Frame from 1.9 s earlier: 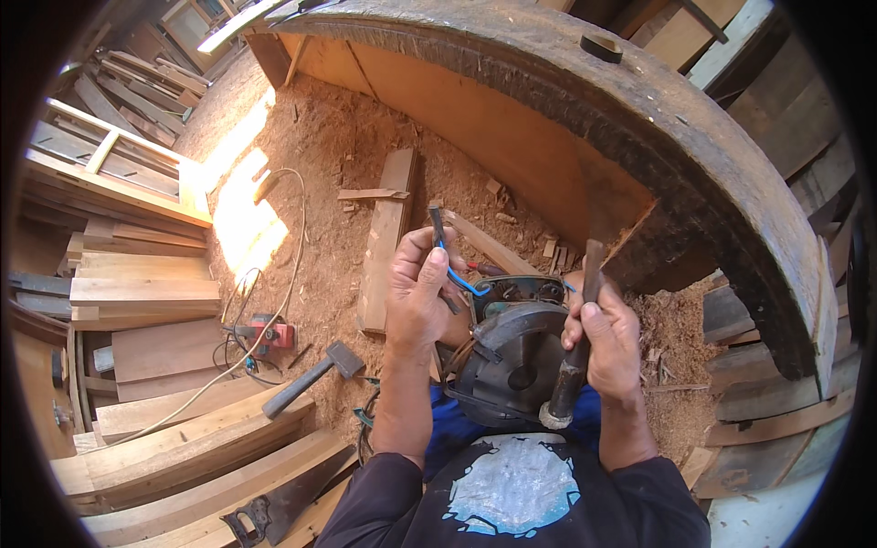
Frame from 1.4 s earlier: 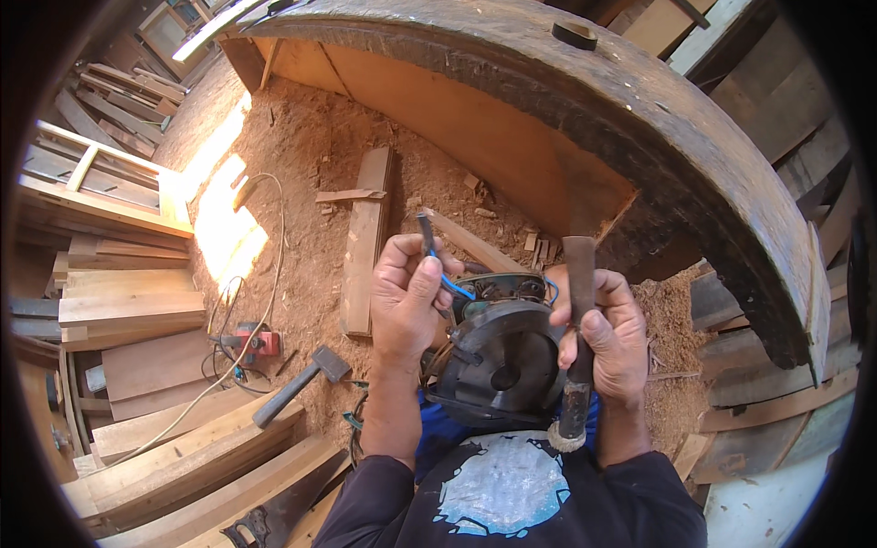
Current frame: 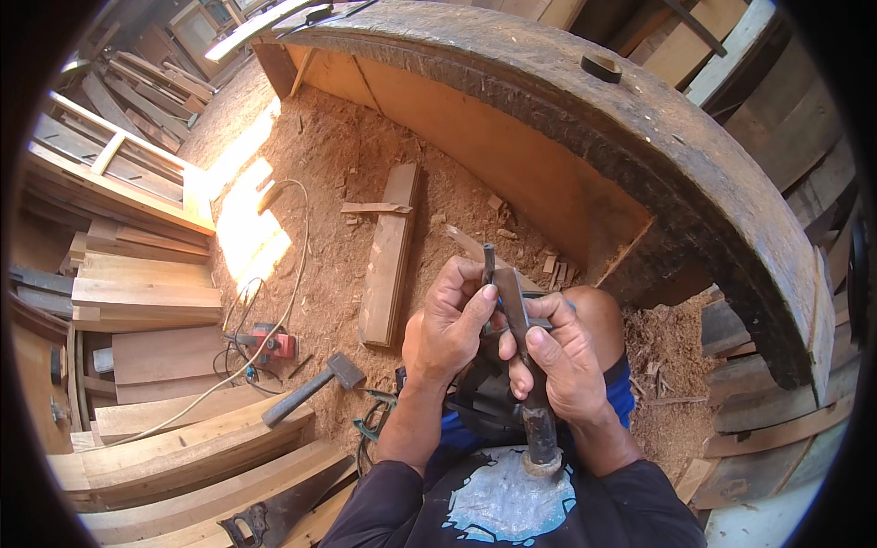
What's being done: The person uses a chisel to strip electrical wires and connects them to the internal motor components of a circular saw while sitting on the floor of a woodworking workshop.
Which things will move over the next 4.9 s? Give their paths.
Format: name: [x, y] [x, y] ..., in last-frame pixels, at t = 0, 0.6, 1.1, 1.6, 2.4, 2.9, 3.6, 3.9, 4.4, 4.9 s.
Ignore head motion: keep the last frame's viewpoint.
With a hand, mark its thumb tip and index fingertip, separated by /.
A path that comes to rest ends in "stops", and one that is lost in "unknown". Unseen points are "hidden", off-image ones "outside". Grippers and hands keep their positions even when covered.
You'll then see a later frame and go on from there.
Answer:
chisel with dark handle: [529, 370] [531, 370] [528, 370] [550, 338] [538, 342] [531, 354] [533, 369] [520, 366] [522, 367] [514, 370]
cable with blue and black wires: [489, 274] [490, 274] [495, 271] [467, 277] [487, 292] [487, 297] [488, 279] [487, 278] [487, 279] [477, 278]
left hand: [490, 287]/[493, 276] [493, 288]/[494, 279] [490, 286]/[499, 268] [471, 283]/[472, 271] [476, 277]/[470, 274] [481, 282]/[493, 279] [482, 279]/[498, 266] [483, 284]/[483, 275] stops
right hand: [537, 328]/[517, 308] [539, 329]/[520, 309] [545, 324]/[528, 310] [529, 298]/[538, 264] [501, 314]/[497, 321] [498, 326]/[492, 313] [538, 359]/[524, 311] [520, 346]/[507, 296] [520, 348]/[507, 300] [514, 348]/[499, 297]

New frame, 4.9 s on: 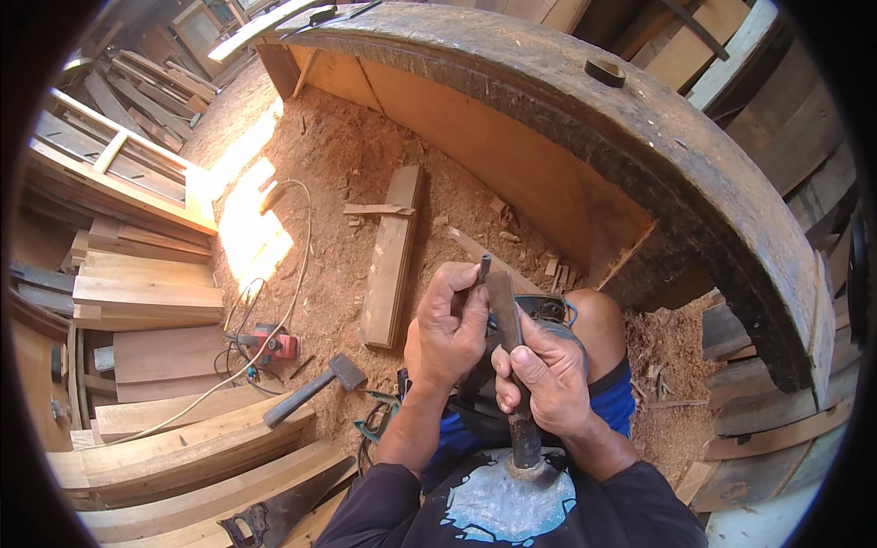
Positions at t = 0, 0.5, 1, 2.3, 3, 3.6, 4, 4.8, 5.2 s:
chisel with dark handle: [517, 373] [522, 371] [581, 321] [531, 333] [531, 338] [514, 362] [515, 362] [517, 363] [616, 316]
cable with blue and black wires: [481, 281] [487, 278] [472, 292] [494, 294] [482, 290] [472, 277] [475, 278] [482, 272] [464, 340]
left hand: [485, 289]/[481, 277] [487, 287]/[483, 274] [471, 295]/[465, 285] [477, 273]/[476, 271] [479, 280]/[491, 276] [468, 277]/[474, 270] [474, 279]/[480, 272] [482, 278]/[481, 265] [463, 303]/[459, 289]
right hand: [518, 351]/[503, 300] [526, 350]/[511, 299] [580, 288]/[568, 244] [506, 308]/[496, 315] [510, 307]/[503, 296] [504, 333]/[492, 286] [507, 335]/[493, 291] [522, 330]/[496, 295] [647, 270]/[619, 217]

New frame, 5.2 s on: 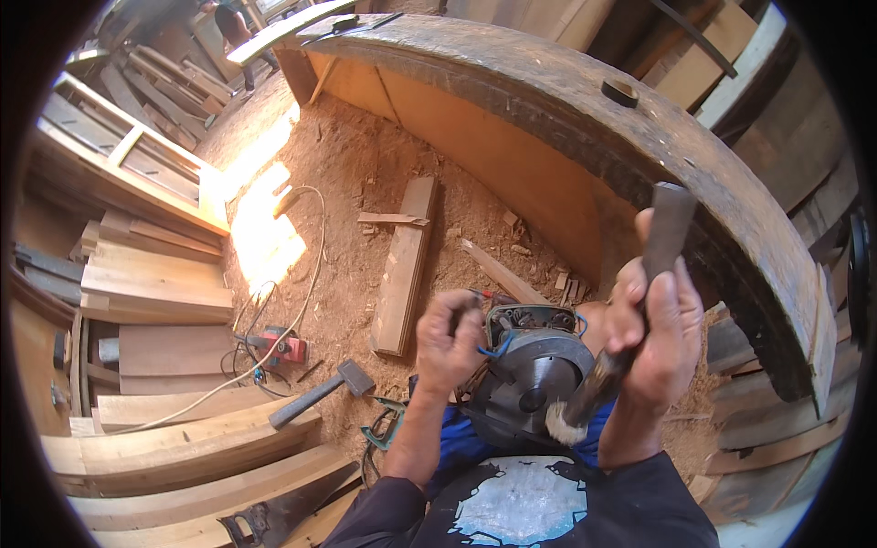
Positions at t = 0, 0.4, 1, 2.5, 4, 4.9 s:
chisel with dark handle: [630, 322] [541, 336] [542, 340] [531, 361] [537, 333] [530, 367]
cable with blue and black wires: [482, 345] [479, 295] [500, 301] [489, 283] [479, 304] [485, 363]
left hand: [483, 309]/[480, 296] [484, 295]/[478, 286] [486, 282]/[482, 280] [485, 280]/[492, 273] [478, 297]/[472, 286] [403, 273]/[406, 282]
right hand: [660, 279]/[635, 231] [504, 309]/[508, 290] [507, 314]/[504, 324] [528, 343]/[521, 295] [506, 318]/[509, 293] [502, 364]/[508, 368]

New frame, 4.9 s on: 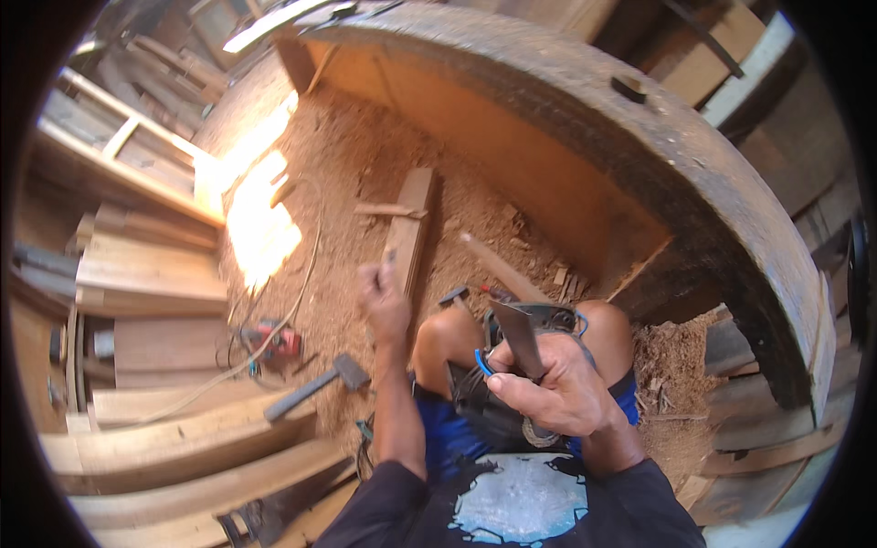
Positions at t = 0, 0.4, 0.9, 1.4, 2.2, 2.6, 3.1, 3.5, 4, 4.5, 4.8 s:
chisel with dark handle: [529, 367] [552, 333] [562, 332] [563, 332] [647, 340] [655, 402] hidden hidden hidden hidden hidden
cable with blue and black wires: [482, 363] [521, 303] [540, 298] [544, 294] [457, 254] [455, 255] [484, 254] [521, 257] [534, 267] [525, 259] [510, 257]
strip of black cable sheath: [388, 263] [422, 286] [422, 305] [350, 292] stops
left hand: [400, 268]/[402, 277] [412, 269]/[423, 266] [409, 265]/[418, 273] [311, 300]/[303, 302] [482, 274]/[484, 274] [463, 271]/[473, 270] [493, 266]/[490, 268] [518, 266]/[514, 270] [491, 253]/[495, 262] [519, 302]/[511, 289] [508, 296]/[506, 288]
right hand: [500, 364]/[506, 368] [517, 319]/[528, 327] [535, 312]/[541, 320] [540, 309]/[544, 318] [628, 322]/[625, 309] [652, 375]/[658, 373] [644, 347]/[643, 354] [519, 293]/[533, 285] [535, 283]/[533, 281] [522, 281]/[518, 270] [522, 271]/[518, 261]

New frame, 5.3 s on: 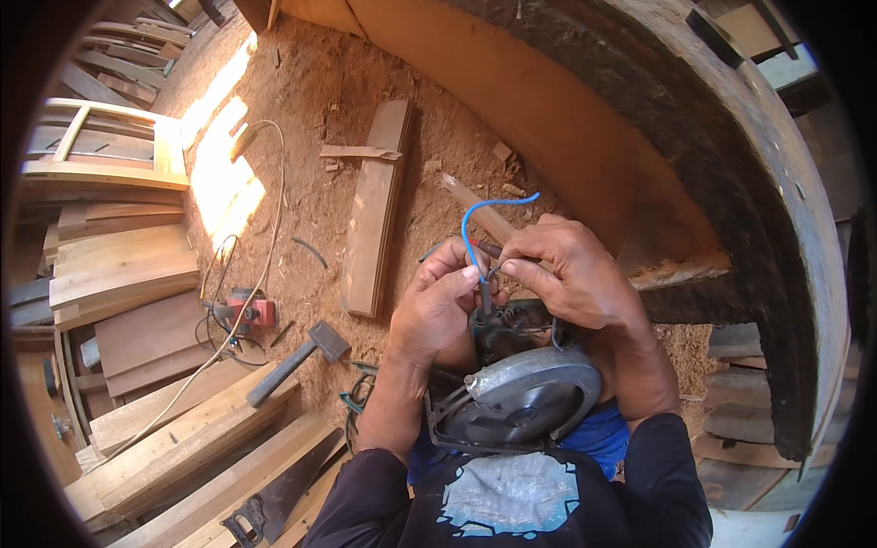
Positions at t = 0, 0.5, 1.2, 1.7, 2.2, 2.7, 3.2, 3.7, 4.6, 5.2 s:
circular saw: [518, 386] [518, 386] [518, 386] [518, 386] [518, 386] [518, 386] [518, 386] [508, 401] [525, 394] [517, 383]
cable with blue and black wires: [470, 247] [473, 246] [474, 248] [469, 252] [470, 254] [475, 252] [424, 268] [384, 319] [396, 341] [392, 369]
left hand: [472, 268]/[480, 265] [469, 267]/[479, 265] [478, 276]/[483, 275] [469, 272]/[474, 271] [468, 272]/[471, 270] [477, 275]/[482, 266] [442, 296]/[448, 273] [399, 357]/[405, 329] [428, 364]/[422, 352] [424, 388]/[420, 375]
right hand: [511, 271]/[513, 268] [512, 273]/[512, 269] [522, 271]/[520, 268] [546, 242]/[540, 241] [538, 254]/[534, 255] [539, 253]/[537, 255] [600, 335]/[597, 316] [562, 424]/[572, 396] [631, 354]/[627, 343] [575, 292]/[590, 285]

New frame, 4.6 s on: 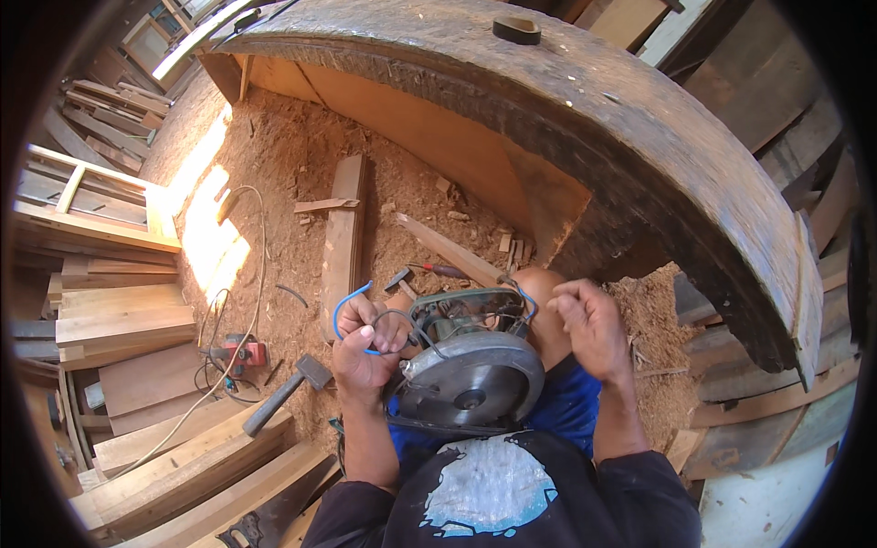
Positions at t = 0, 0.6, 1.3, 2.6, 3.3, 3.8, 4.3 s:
circular saw: [469, 367] [468, 367] [465, 364] [429, 382] [447, 374] stops
cable with blue and black wires: [343, 315] [343, 341] [339, 326] [316, 348] [321, 325] [332, 318] [339, 311]
left hand: [366, 329]/[365, 325] [368, 352]/[367, 347] [364, 336]/[370, 325] [327, 358]/[343, 358] [349, 335]/[366, 327] [363, 326]/[400, 304] [368, 321]/[401, 312]
right hand: [552, 309]/[550, 304] [504, 278]/[518, 271] [540, 297]/[545, 293] [464, 411]/[468, 409] [581, 291]/[545, 287] [430, 222]/[410, 229] [418, 226]/[406, 243]

